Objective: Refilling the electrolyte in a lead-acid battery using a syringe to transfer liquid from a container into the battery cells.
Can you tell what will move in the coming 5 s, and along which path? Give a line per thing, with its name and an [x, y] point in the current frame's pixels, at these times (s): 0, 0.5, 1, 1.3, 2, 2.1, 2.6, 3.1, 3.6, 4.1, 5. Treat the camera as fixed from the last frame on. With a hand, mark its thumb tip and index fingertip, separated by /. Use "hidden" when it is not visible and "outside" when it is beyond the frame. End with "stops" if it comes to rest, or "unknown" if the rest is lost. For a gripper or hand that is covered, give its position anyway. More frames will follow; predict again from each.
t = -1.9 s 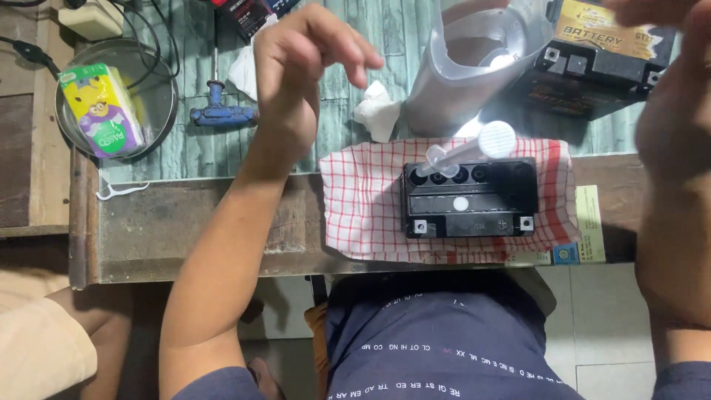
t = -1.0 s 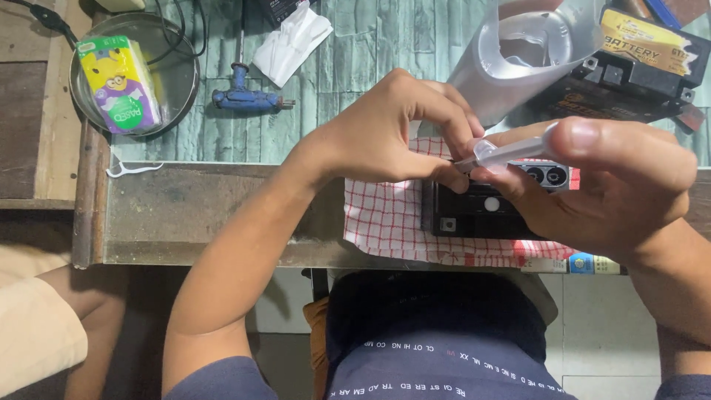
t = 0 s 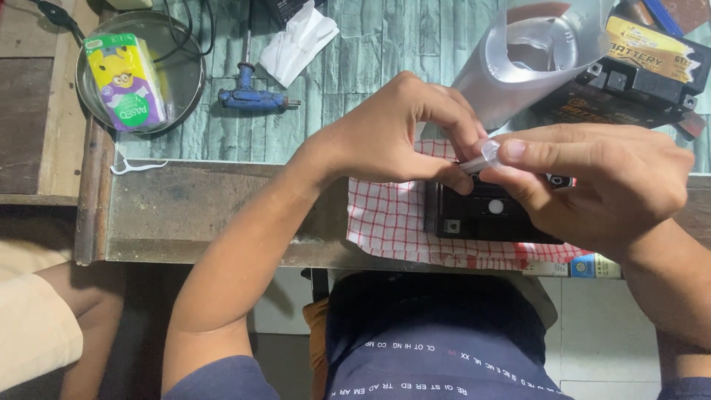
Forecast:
clear plastic syringe: [484, 160] [514, 167] [693, 152] [703, 172] [669, 166] [662, 163] [606, 174] [629, 162] [619, 166] [637, 164] [621, 165]
left hand: [469, 186]/[476, 166] [448, 122]/[477, 127] [451, 105]/[477, 122] [471, 112]/[483, 132] [477, 113]/[485, 137] [477, 112]/[485, 135] [553, 186]/[557, 162] [621, 184]/[567, 167] [600, 181]/[578, 167] [603, 189]/[575, 167] [599, 218]/[610, 140]
right hand: [490, 172]/[512, 151] [542, 175]/[559, 153] outside outside [690, 167]/outside [670, 160]/outside [611, 192]/[660, 165] [608, 180]/[658, 160] [630, 188]/[702, 179] [661, 163]/outside outside

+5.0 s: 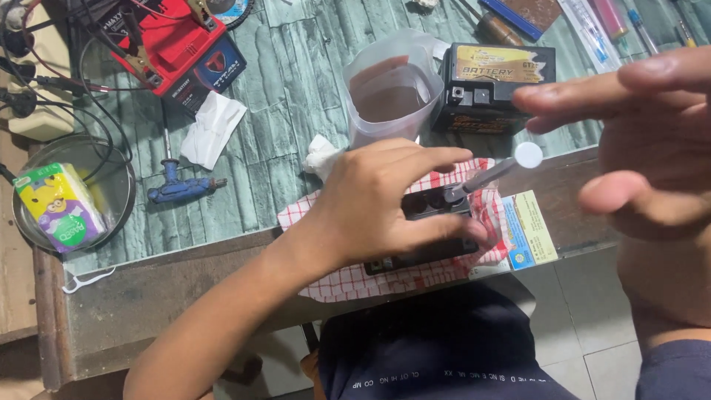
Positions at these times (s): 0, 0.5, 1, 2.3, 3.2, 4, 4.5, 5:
clear plastic syringe: [489, 176] [489, 176] [489, 176] [479, 181] [506, 165] [492, 174] [493, 179] [483, 180]
left hand: [471, 232]/[466, 160] [319, 190]/[346, 171] [458, 218]/[450, 178] [474, 206]/[447, 196] [476, 207]/[461, 194] [467, 208]/[456, 192] [469, 217]/[467, 182] [465, 205]/[456, 189]
right hand: [609, 194]/[635, 68] [537, 149]/[541, 125] [473, 192]/[484, 136] [489, 173]/[492, 178] [564, 146]/[530, 144] [516, 163]/[498, 152] [519, 163]/[508, 153] [505, 159]/[501, 166]

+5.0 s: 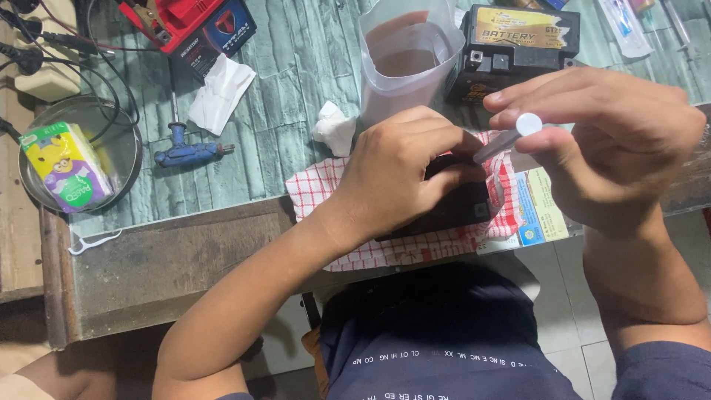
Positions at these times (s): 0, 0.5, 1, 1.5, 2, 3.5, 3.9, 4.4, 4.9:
clear plastic syringe: [500, 143] [514, 129] [529, 121] [530, 126] [527, 129] [513, 132] [577, 93] [594, 98] [583, 108]
left hand: [479, 171]/[471, 154] [478, 171]/[474, 158] [484, 169]/[480, 157] [488, 174]/[484, 158] [488, 176]/[480, 157] [468, 168]/[473, 144] [489, 200]/[483, 96] [494, 203]/[483, 98] [487, 199]/[475, 108]
right hand: [526, 116]/[521, 126] [565, 93]/[542, 103] [620, 83]/[578, 81] [612, 90]/[563, 93] [595, 98]/[558, 97] [490, 143]/[549, 80] [554, 103]/[546, 99] [577, 105]/[572, 97] [549, 121]/[589, 89]

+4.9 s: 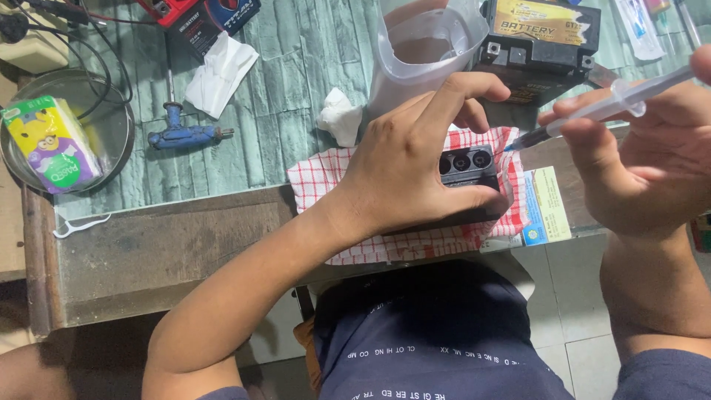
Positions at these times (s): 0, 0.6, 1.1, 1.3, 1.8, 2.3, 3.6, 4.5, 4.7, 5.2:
clear plastic syringe: [605, 107] [552, 131] [529, 140] [524, 141] [517, 142] [531, 131] [552, 123] [555, 128] [541, 128] [521, 127]
left hand: [499, 197]/[497, 100] [499, 200]/[497, 103] [517, 212]/[500, 104] [519, 206]/[505, 111] [489, 165]/[489, 150] [485, 163]/[496, 144] [486, 161]/[495, 154] [492, 171]/[502, 149] [501, 188]/[503, 139] [516, 198]/[508, 123]
right hand: [568, 118]/[613, 86] [562, 128]/[618, 113] [538, 135]/[583, 121] [532, 140]/[576, 124] [525, 132]/[565, 135] [563, 101]/[616, 149] [649, 80]/[607, 100] [646, 156]/[699, 52] [678, 136]/[629, 93] [523, 174]/[525, 159]

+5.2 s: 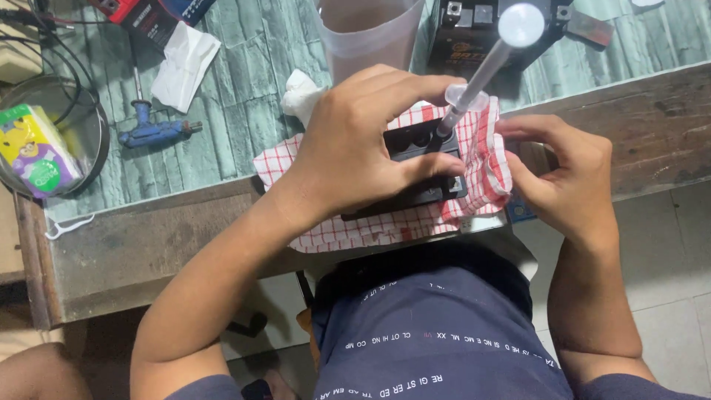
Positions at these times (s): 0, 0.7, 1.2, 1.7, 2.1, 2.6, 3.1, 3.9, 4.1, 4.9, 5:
clear plastic syringe: [469, 93] [470, 91] [474, 90] [457, 107] [444, 130] [429, 117] [452, 110] [496, 73] [518, 85] [511, 87] [511, 87]
left hand: [466, 174]/[459, 91] [471, 174]/[458, 95] [462, 156]/[457, 95] [463, 128]/[459, 91] [460, 109]/[459, 91] [468, 109]/[472, 90] [467, 109]/[461, 100] [445, 130]/[444, 111] [449, 138]/[448, 107] [445, 132]/[441, 116] [445, 132]/[442, 114]
right hand: [502, 147]/[502, 130] [530, 150]/[511, 113] [542, 157]/[506, 122] [525, 152]/[499, 163] [527, 146]/[499, 151] [533, 146]/[500, 142] [563, 129]/[540, 111] [465, 117]/outside [478, 95]/[486, 91] [491, 90]/[497, 85] [491, 89]/[499, 87]

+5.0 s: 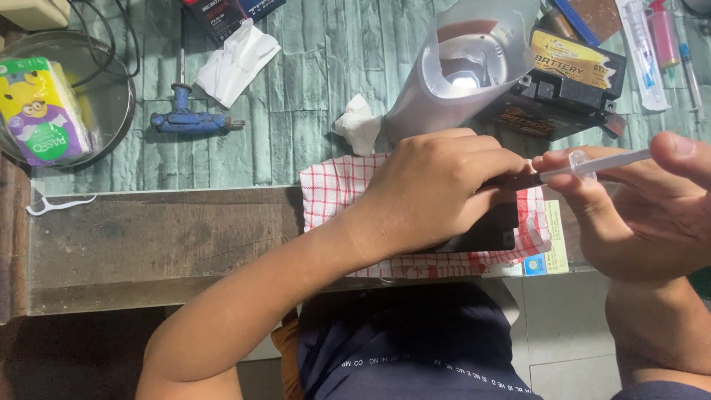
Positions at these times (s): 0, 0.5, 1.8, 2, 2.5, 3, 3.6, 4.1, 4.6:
clear plastic syringe: [583, 167] [572, 173] [550, 181] [546, 180] [635, 166] outside [672, 80] [618, 102] outside
translucent plastic jug: [461, 69] [461, 69] [461, 69] [461, 69] [461, 69] [462, 65] [436, 73] stops
left hand: [516, 193]/[515, 176] [515, 194]/[517, 177] [516, 194]/[518, 175] [521, 201]/[527, 170] [530, 198]/[522, 163] [476, 131]/[433, 11] [460, 132]/[422, 39] [458, 132]/[421, 31] [461, 137]/[432, 42]
right hand: [555, 162]/[563, 161] [564, 165]/[566, 167] [553, 182]/[597, 173] [552, 180]/[598, 168] [690, 175]/[677, 164] outside [710, 84]/outside [626, 125]/[688, 109] outside

